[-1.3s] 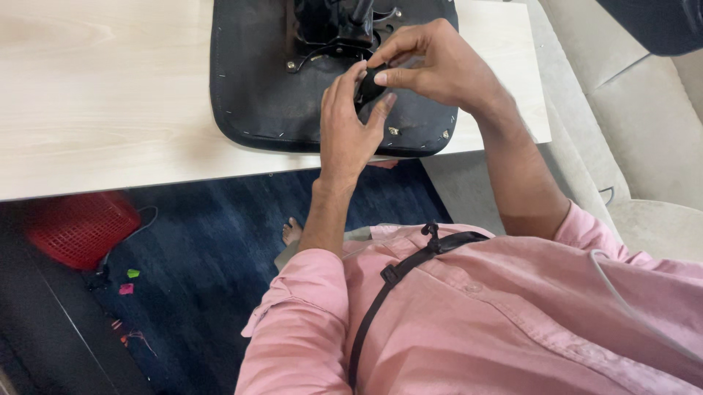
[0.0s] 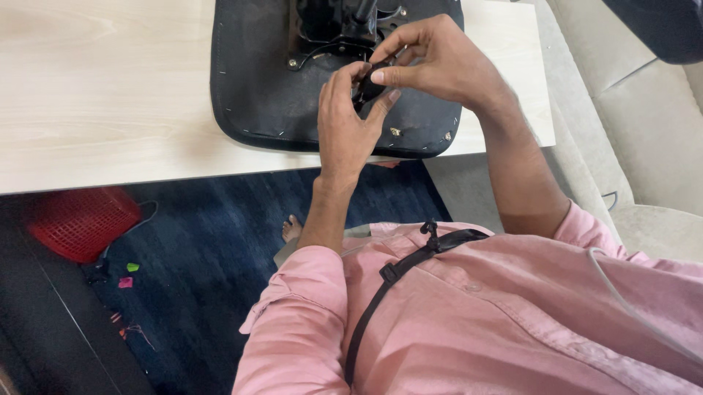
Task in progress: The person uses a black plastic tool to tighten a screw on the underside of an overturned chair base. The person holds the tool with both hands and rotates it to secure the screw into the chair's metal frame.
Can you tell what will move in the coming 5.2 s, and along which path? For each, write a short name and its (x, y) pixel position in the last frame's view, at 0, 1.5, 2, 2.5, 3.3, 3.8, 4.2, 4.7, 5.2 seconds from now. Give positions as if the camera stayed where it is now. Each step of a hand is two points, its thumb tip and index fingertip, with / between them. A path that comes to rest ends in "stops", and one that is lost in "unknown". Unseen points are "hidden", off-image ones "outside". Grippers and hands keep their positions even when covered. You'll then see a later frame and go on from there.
left hand: (396, 96)/(366, 67) (400, 96)/(360, 51) (393, 96)/(361, 54) (392, 97)/(365, 55) (399, 96)/(369, 59) (394, 94)/(370, 57) (390, 96)/(366, 54) (393, 94)/(368, 49) (386, 93)/(366, 61)

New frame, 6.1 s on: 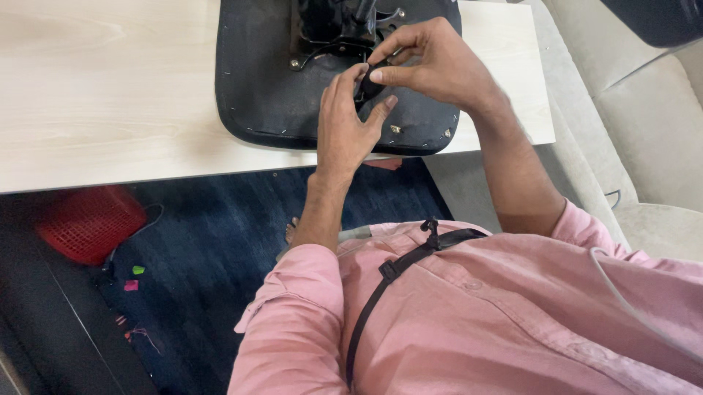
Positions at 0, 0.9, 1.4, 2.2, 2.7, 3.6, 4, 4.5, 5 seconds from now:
left hand: (393, 103)/(363, 70) (390, 97)/(365, 72) (380, 96)/(360, 74) (386, 99)/(367, 77) (386, 89)/(367, 65) (394, 101)/(366, 64) (395, 104)/(368, 70) (394, 102)/(366, 81) (387, 98)/(363, 80)

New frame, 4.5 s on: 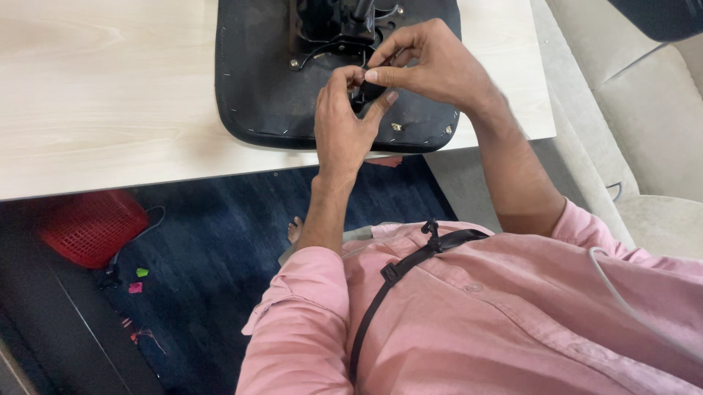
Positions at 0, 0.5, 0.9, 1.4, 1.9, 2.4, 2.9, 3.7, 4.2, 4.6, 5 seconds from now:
left hand: (392, 98)/(363, 77) (386, 94)/(361, 77) (388, 98)/(362, 80) (388, 91)/(369, 67) (384, 86)/(373, 65) (387, 93)/(363, 64) (395, 101)/(364, 78) (391, 96)/(366, 82) (378, 88)/(362, 72) (384, 93)/(368, 78) (382, 96)/(365, 68)
right hand: (372, 78)/(374, 66) (373, 79)/(374, 63) (372, 78)/(373, 68) (373, 81)/(368, 61) (377, 82)/(367, 63) (375, 83)/(370, 61) (375, 82)/(379, 64) (368, 78)/(371, 68) (375, 80)/(364, 53) (378, 86)/(366, 63) (374, 84)/(364, 66)

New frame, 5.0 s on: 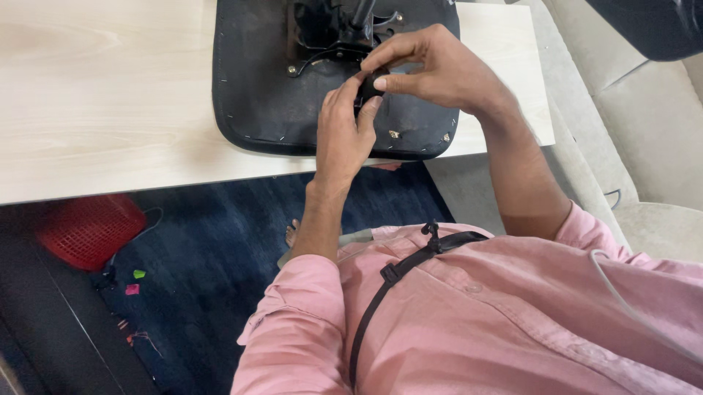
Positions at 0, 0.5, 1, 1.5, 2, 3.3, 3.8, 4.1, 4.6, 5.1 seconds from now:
right hand: (374, 85)/(364, 66) (378, 90)/(367, 67) (378, 89)/(379, 72) (376, 88)/(368, 63) (382, 88)/(372, 64) (379, 82)/(378, 66) (377, 80)/(382, 68) (380, 84)/(378, 66) (376, 86)/(380, 70) (375, 88)/(373, 61)

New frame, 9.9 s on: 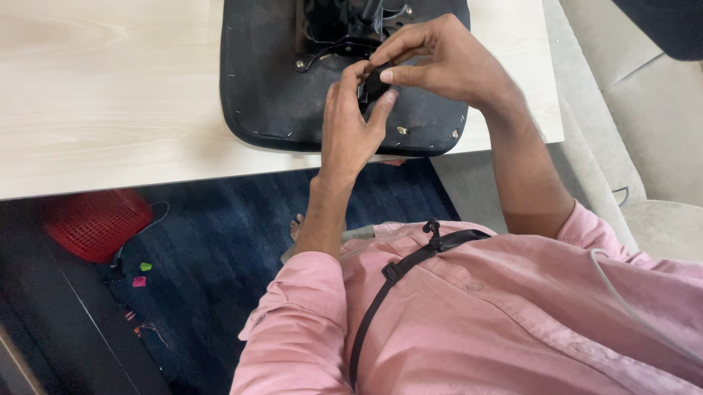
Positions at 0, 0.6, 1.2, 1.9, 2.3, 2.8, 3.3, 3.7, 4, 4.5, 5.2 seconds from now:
left hand: (397, 94)/(368, 62) (395, 98)/(359, 59) (390, 98)/(367, 70) (400, 102)/(364, 62) (396, 101)/(352, 59) (396, 99)/(349, 62) (382, 92)/(350, 51) (383, 94)/(351, 49) (388, 99)/(352, 53) (386, 93)/(358, 46) (385, 97)/(358, 50)
right hand: (379, 77)/(371, 59) (379, 81)/(382, 64) (374, 78)/(375, 64) (379, 78)/(380, 64) (378, 79)/(372, 62) (375, 84)/(377, 68) (372, 82)/(368, 55) (375, 82)/(371, 62) (372, 84)/(373, 70) (379, 78)/(369, 57) (371, 89)/(367, 69)

